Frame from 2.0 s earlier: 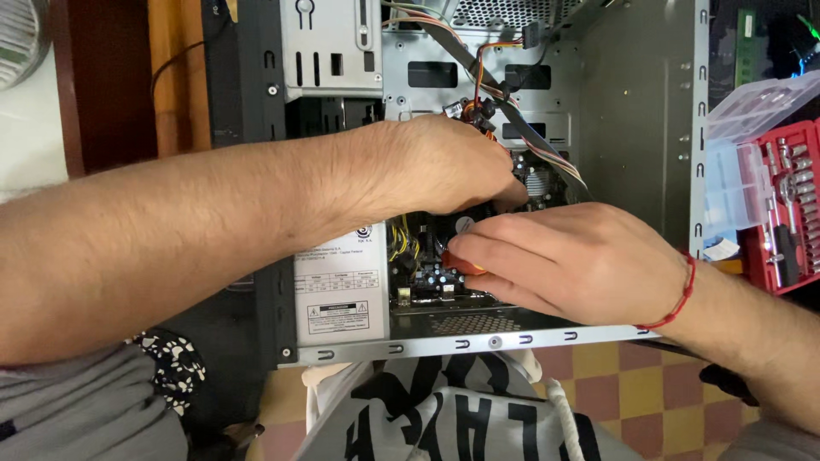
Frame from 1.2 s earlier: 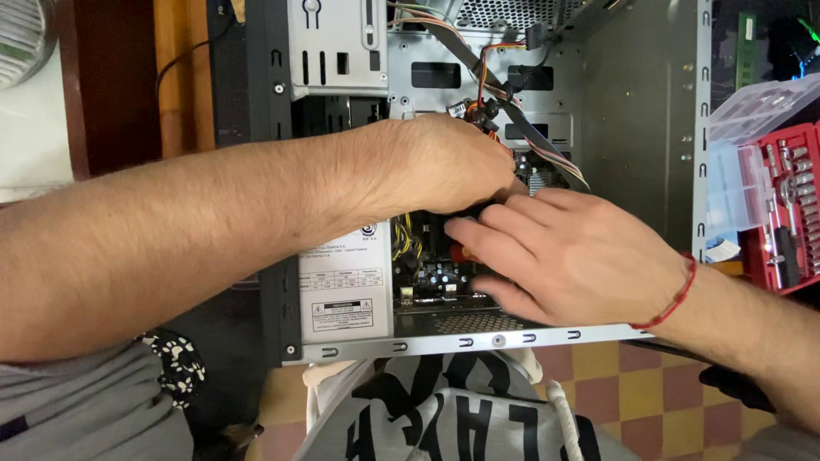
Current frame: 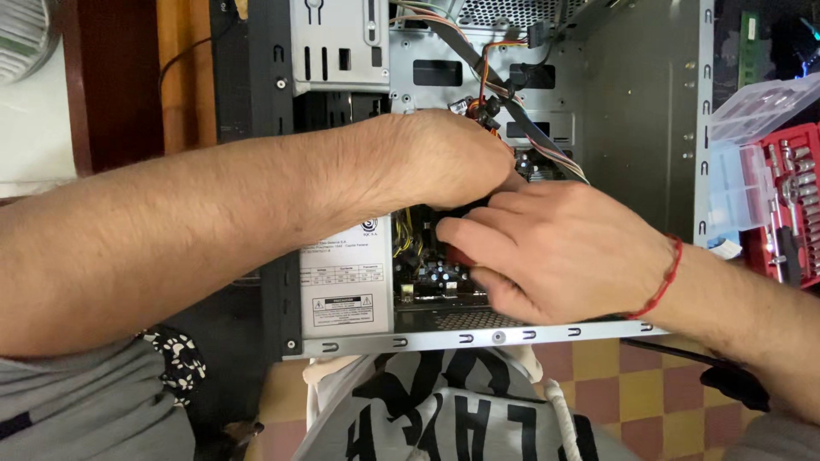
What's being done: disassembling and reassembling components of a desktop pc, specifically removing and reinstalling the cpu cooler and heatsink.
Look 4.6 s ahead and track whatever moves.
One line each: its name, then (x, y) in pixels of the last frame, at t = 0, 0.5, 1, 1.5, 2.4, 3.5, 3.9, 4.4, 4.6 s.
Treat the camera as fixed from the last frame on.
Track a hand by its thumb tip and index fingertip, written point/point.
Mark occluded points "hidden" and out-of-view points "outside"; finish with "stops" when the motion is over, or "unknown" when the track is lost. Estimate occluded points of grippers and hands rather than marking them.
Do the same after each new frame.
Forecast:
red and yellow screwdriver: (459, 256) (515, 252) (504, 247) (583, 210) (676, 219) (699, 186) (758, 154) (694, 162) (695, 157)
black CPU cooler fan: (469, 222) (469, 222) (469, 222) (469, 222) (487, 219) (544, 185) (585, 182) (615, 184) (626, 171)
left hand: (468, 185)/(470, 204) (465, 185)/(494, 201) (440, 187)/(484, 205) (444, 186)/(507, 197) (491, 246)/(461, 192) (530, 242)/(543, 171) (570, 214)/(581, 159) (598, 199)/(609, 166) (613, 188)/(604, 158)
right hand: (481, 262)/(451, 237) (511, 283)/(525, 241) (517, 256)/(503, 233) (594, 226)/(588, 190) (691, 231)/(694, 199) (720, 197)/(722, 174) (775, 169)/(743, 147) (647, 204)/(659, 164) (629, 215)/(658, 145)

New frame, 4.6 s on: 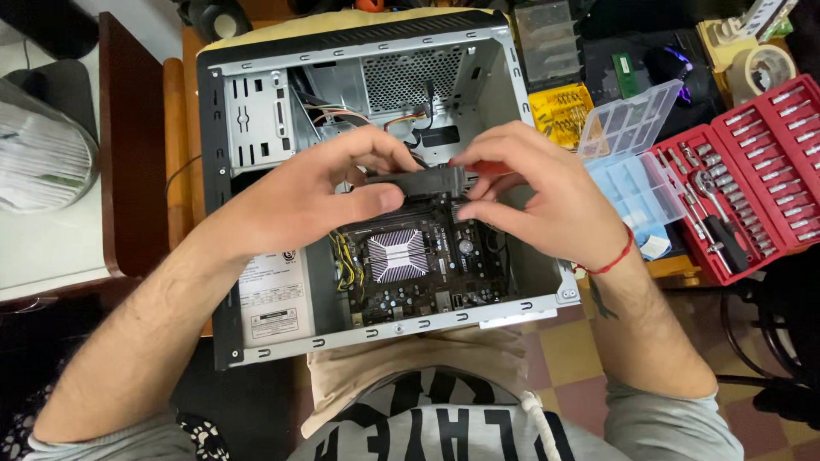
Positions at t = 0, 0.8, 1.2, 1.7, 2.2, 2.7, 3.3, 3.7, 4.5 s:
red and yellow screwdriver: (484, 168) (587, 156) (545, 202) (483, 262) (482, 244) (487, 219) (547, 173) (519, 154) (511, 162)
black CPU cooler fan: (416, 183) (424, 223) (426, 223) (431, 226) (423, 222) (414, 219) (420, 194) (405, 167) (423, 170)
left hand: (400, 194)/(414, 179) (402, 269)/(437, 187) (411, 271)/(442, 182) (412, 278)/(443, 181) (421, 264)/(434, 181) (425, 258)/(410, 184) (384, 205)/(399, 189) (360, 151)/(377, 148) (364, 165)/(365, 169)
right hand: (459, 216)/(457, 165) (616, 157)/(633, 119) (560, 224)/(586, 177) (491, 292)/(498, 253) (487, 263)/(503, 227) (499, 224)/(512, 198) (562, 179)/(579, 155) (533, 160)/(508, 124) (474, 182)/(469, 153)

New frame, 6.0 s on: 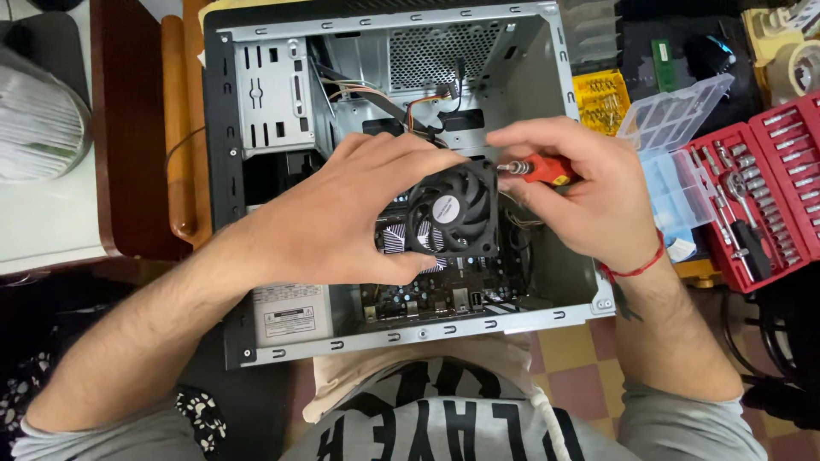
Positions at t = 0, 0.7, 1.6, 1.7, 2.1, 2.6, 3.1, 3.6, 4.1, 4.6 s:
red and yellow screwdriver: (538, 169) (522, 173) (507, 185) (508, 188) (514, 177) (517, 159) (503, 181) (514, 170) (516, 167) (523, 166)
black CPU cooler fan: (447, 210) (442, 210) (442, 200) (444, 201) (450, 196) (442, 181) (443, 180) (452, 169) (456, 163) (459, 159)
left hand: (428, 266)/(471, 170) (426, 262)/(458, 163) (429, 245)/(442, 148) (430, 248)/(445, 148) (436, 247)/(448, 145) (439, 234)/(433, 142) (444, 235)/(433, 141) (439, 245)/(437, 123) (446, 230)/(432, 117) (423, 229)/(439, 112)
right hand: (502, 178)/(497, 140) (494, 184)/(486, 148) (483, 196)/(470, 146) (485, 195)/(470, 150) (492, 183)/(478, 145) (494, 164)/(474, 138) (463, 234)/(456, 144) (469, 216)/(469, 125) (473, 212)/(472, 125) (473, 208)/(475, 117)

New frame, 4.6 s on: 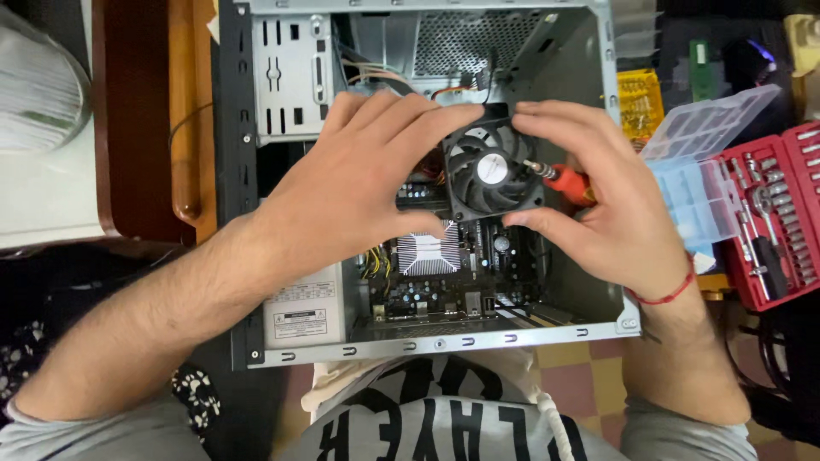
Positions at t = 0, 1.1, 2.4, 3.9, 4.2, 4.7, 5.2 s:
red and yellow screwdriver: (564, 181) (574, 177) (543, 218) (544, 206) (542, 207) (537, 210) (535, 213)
black CPU cooler fan: (492, 168) (488, 194) (453, 219) (490, 198) (488, 202) (483, 205) (481, 208)
left hand: (446, 238)/(476, 115) (437, 198)/(460, 190) (408, 221)/(430, 232) (412, 179)/(415, 156) (412, 182)/(416, 158) (413, 190)/(418, 161) (414, 191)/(421, 159)
right hand: (504, 221)/(514, 123) (517, 222)/(505, 152) (492, 284)/(481, 146) (498, 259)/(507, 144) (497, 260)/(502, 146) (494, 262)/(500, 151) (492, 263)/(497, 153)

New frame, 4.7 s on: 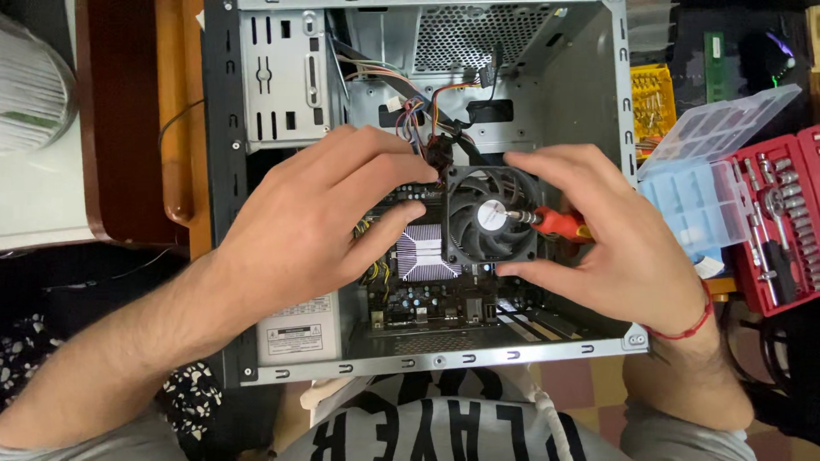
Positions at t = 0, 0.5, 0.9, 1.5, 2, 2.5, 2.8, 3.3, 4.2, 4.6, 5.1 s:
red and yellow screwdriver: (547, 222) (546, 224) (551, 226) (552, 222) (556, 229) (572, 230) (584, 213) (570, 212) stops
black CPU cooler fan: (491, 215) (488, 218) (492, 222) (493, 216) (492, 224) (501, 220) (511, 192) (503, 197) stops
left hand: (418, 204)/(424, 173) (420, 206)/(427, 172) (402, 188)/(426, 156) (412, 209)/(436, 152) (439, 314)/(461, 160) (389, 184)/(421, 123) (422, 271)/(382, 254) (404, 268)/(408, 234) (391, 303)/(425, 250) (395, 303)/(417, 260) (379, 277)/(401, 261)
right hand: (501, 275)/(509, 159) (499, 275)/(506, 160) (502, 277)/(511, 159) (505, 267)/(513, 155) (504, 274)/(513, 163) (508, 281)/(523, 165) (512, 259)/(545, 142) (513, 259)/(541, 140) (512, 258)/(538, 141) stops

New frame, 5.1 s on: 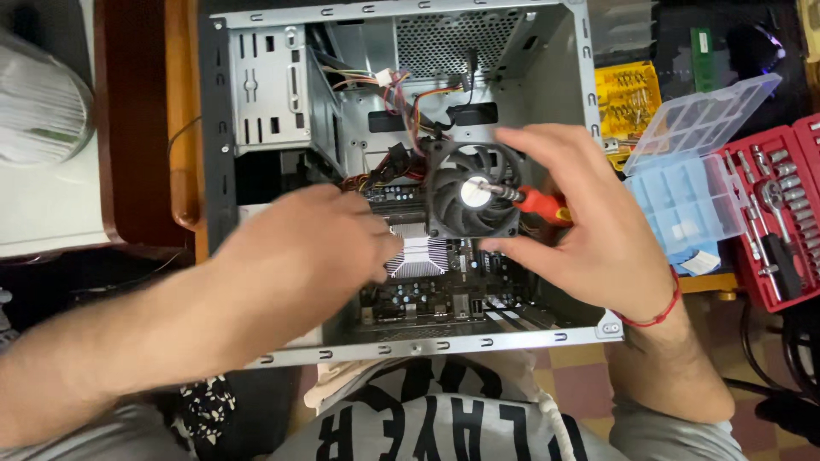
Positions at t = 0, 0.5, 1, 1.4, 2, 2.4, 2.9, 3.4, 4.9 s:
red and yellow screwdriver: (530, 201) (487, 191) (306, 112) (299, 93) (282, 246) (268, 268) (267, 249) stops
black CPU cooler fan: (474, 191) (433, 197) (267, 110) (259, 91) stops
left hand: (364, 269)/(388, 254) (213, 277)/(208, 255) (208, 269)/(213, 241) (225, 258)/(229, 236) (152, 252)/(172, 204) (191, 240)/(200, 207) (197, 237)/(207, 210) (227, 276)/(261, 269) (405, 281)/(419, 260)
right hand: (481, 246)/(497, 135) (461, 250)/(430, 137) (292, 170)/(273, 59) (281, 155)/(258, 35) (291, 228)/(272, 252) (294, 232)/(241, 267) (301, 267)/(229, 230) (466, 217)/(468, 220) (473, 234)/(481, 238)

